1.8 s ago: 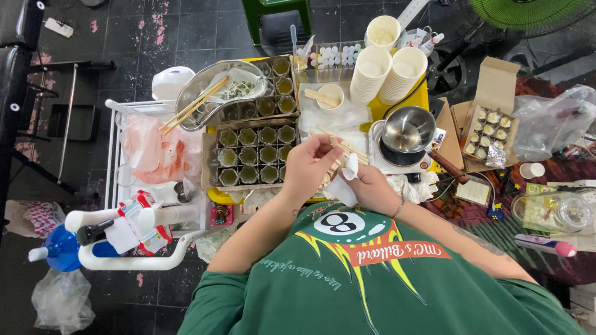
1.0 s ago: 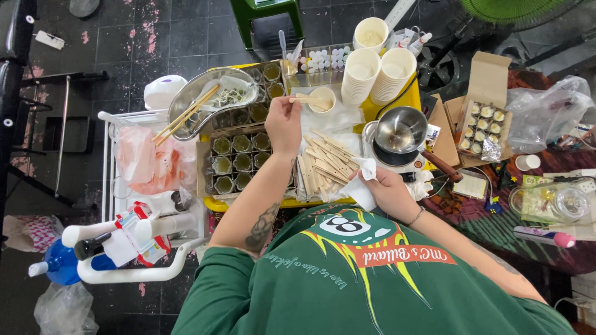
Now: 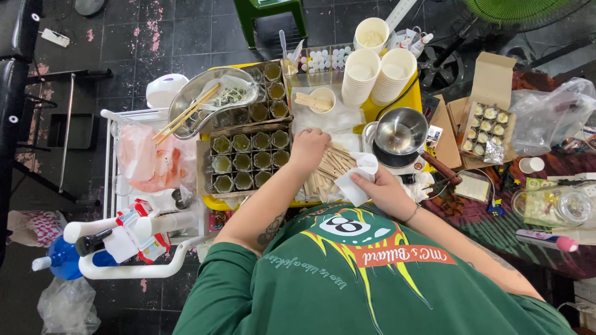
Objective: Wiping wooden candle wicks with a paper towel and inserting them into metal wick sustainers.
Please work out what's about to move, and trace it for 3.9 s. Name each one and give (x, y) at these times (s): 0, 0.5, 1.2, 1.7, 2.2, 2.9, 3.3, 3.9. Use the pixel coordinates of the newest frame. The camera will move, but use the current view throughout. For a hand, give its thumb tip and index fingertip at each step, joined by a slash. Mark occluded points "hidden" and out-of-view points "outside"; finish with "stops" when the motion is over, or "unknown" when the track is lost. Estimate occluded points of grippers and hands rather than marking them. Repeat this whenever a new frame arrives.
white paper towel: (357, 180) (360, 182) (362, 180) (361, 170) (343, 182) (361, 185) (354, 195) (355, 194)
left hand: (325, 146)/(327, 142) (304, 111)/(310, 105) (305, 104)/(313, 101) (296, 135)/(301, 122) (308, 169)/(312, 157) (313, 170)/(318, 160) (316, 171)/(323, 163) (316, 170)/(323, 162)
right hand: (355, 178)/(352, 170) (360, 180)/(355, 171) (361, 180)/(356, 172) (350, 173)/(359, 155) (328, 182)/(328, 175) (346, 180)/(343, 178) (337, 191)/(332, 188) (340, 189)/(336, 186)

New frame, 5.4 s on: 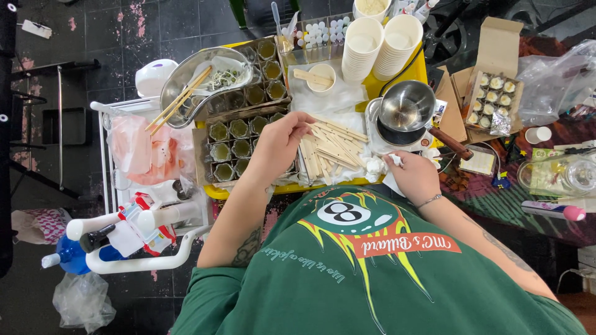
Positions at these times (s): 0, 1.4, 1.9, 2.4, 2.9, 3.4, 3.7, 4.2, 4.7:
white paper towel: (393, 171) (376, 148) (354, 156) (348, 160) (346, 188) (353, 166) (383, 139) (393, 151) (391, 148)
left hand: (304, 129)/(310, 121) (374, 178)/(366, 153) (314, 134)/(324, 131) (316, 154)/(322, 145) (317, 177)/(324, 177) (346, 174)/(354, 153) (320, 145)/(321, 144) (337, 147)/(334, 140) (311, 127)/(310, 119)
right hand: (384, 159)/(388, 157) (382, 147)/(381, 122) (368, 164)/(360, 151) (374, 161)/(366, 148) (360, 180)/(336, 149) (351, 171)/(346, 158) (381, 139)/(383, 130) (393, 149)/(394, 143) (395, 145)/(394, 138)

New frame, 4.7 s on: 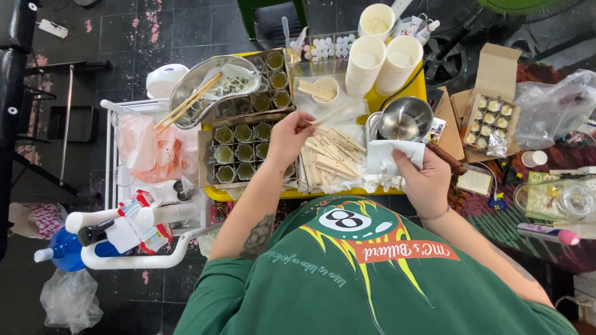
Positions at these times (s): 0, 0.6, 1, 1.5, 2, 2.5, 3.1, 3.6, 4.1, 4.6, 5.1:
white paper towel: (392, 156) (342, 140) (359, 144) (358, 147) (395, 110) (349, 153) (373, 140) (347, 150) (350, 166) (359, 166) (347, 170)
flat wooden stick: (331, 114) (338, 128) (355, 137) (354, 133) (355, 148) (357, 133) (356, 140) (348, 131) (325, 166) (332, 166) (340, 179)
left hand: (315, 132)/(314, 123) (336, 152)/(321, 147) (350, 168)/(336, 157) (350, 169)/(332, 162) (348, 182)/(333, 173) (346, 171)/(327, 167) (345, 171)/(327, 165) (341, 169)/(324, 161) (330, 161)/(317, 156) (314, 151)/(316, 144) (323, 159)/(322, 157)
right hand: (396, 154)/(395, 147) (351, 159)/(346, 152) (358, 146)/(365, 136) (351, 157)/(359, 139) (402, 110)/(409, 96) (351, 158)/(348, 154) (383, 134)/(378, 130) (352, 162)/(355, 170) (351, 175)/(357, 173) (365, 166)/(364, 156) (348, 177)/(339, 166)

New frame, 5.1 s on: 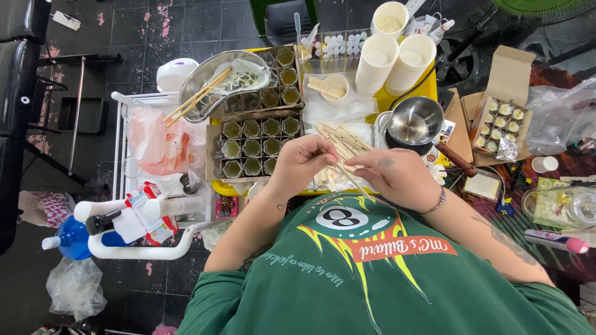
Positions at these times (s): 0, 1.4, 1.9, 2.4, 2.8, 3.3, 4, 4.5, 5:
white paper towel: (358, 168) (387, 179) (383, 173) (369, 146) (387, 157) (390, 173) (388, 173) (368, 142) (358, 150)
flat wooden stick: (350, 178) (356, 168) (357, 151) (370, 163) (327, 108) (327, 87) hidden hidden hidden
flat wooden stick: hidden hidden hidden hidden hidden hidden hidden (352, 135) (357, 157)
left hand: (333, 157)/(333, 155) (330, 167)/(333, 162) (334, 172)/(340, 167) (350, 186)/(358, 182) (315, 107)/(311, 99) (328, 88)/(304, 66) (340, 128)/(344, 127) (345, 154)/(344, 146) (358, 173)/(357, 171)
right hand: (359, 176)/(350, 164) (379, 179)/(380, 177) (388, 154)/(382, 149) (380, 138)/(384, 125) (397, 153)/(399, 144) (401, 168)/(401, 161) (397, 170)/(396, 162) (371, 145)/(380, 142) (366, 150)/(373, 148)

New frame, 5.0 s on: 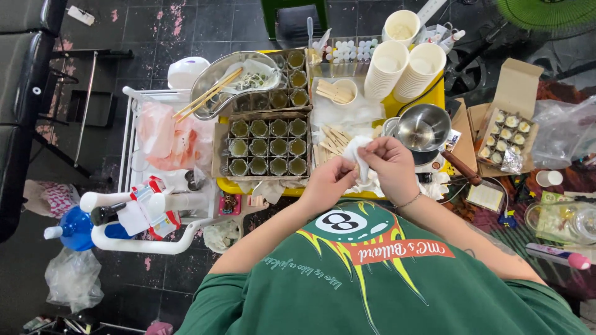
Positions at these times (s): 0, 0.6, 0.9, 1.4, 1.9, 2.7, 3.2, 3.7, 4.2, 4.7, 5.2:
white paper towel: (358, 152) (370, 146) (369, 154) (378, 149) (367, 156) (374, 172) (382, 172) (382, 172) (381, 173) (375, 174) (375, 153)
flat wooden stick: (356, 158) (367, 146) (372, 147) (369, 160) (365, 139) (329, 127) (330, 88) (330, 86) hidden hidden hidden
flat wooden stick: hidden hidden hidden hidden hidden hidden hidden hidden hidden (340, 137) (368, 155)
left hand: (356, 174)/(355, 172) (354, 171)/(354, 170) (357, 176)/(356, 174) (360, 177)/(358, 176) (354, 170)/(354, 168) (316, 117)/(317, 112) (320, 86)/(317, 85) (339, 116)/(341, 110) (342, 138)/(341, 136) (333, 158)/(337, 140) (361, 169)/(356, 168)
right hand: (366, 152)/(372, 150) (376, 149)/(396, 144) (371, 159)/(393, 150) (382, 151)/(405, 141) (368, 165)/(385, 151) (375, 175)/(389, 164) (384, 176)/(398, 171) (385, 174)/(398, 169) (383, 174)/(395, 168) (376, 173)/(387, 168) (377, 156)/(390, 143)

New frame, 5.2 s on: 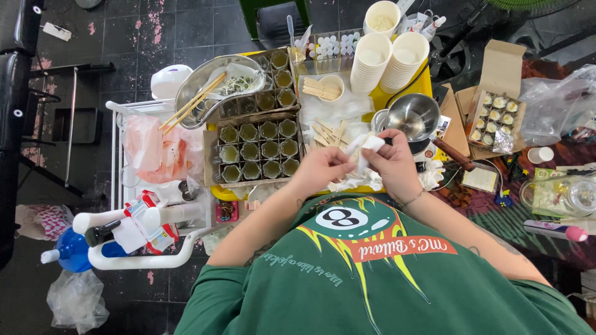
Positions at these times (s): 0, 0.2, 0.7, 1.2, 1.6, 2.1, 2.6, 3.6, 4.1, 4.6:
white paper towel: (365, 149) (371, 154) (388, 130) (362, 157) (354, 164) (379, 165) (388, 170) (363, 155) (362, 150) (374, 144)
flat wooden stick: (359, 151) (360, 162) (366, 154) (354, 145) (339, 149) (316, 92) hidden hidden hidden hidden
flat wooden stick: hidden hidden hidden hidden hidden hidden hidden (354, 144) (349, 163) (348, 143)
left hand: (352, 166)/(348, 165) (359, 172)/(353, 173) (359, 172)/(355, 172) (354, 171)/(340, 161) (336, 145)/(335, 146) (298, 89)/(294, 89) (324, 95)/(318, 94) (348, 161)/(345, 160) (350, 173)/(347, 175) (343, 166)/(344, 167)
right hand: (367, 151)/(379, 137) (367, 151)/(385, 140) (378, 132)/(401, 122) (356, 162)/(367, 146) (350, 173)/(359, 153) (374, 168)/(382, 154) (383, 173)/(390, 160) (362, 150)/(357, 139) (357, 151)/(360, 130) (376, 139)/(377, 116)

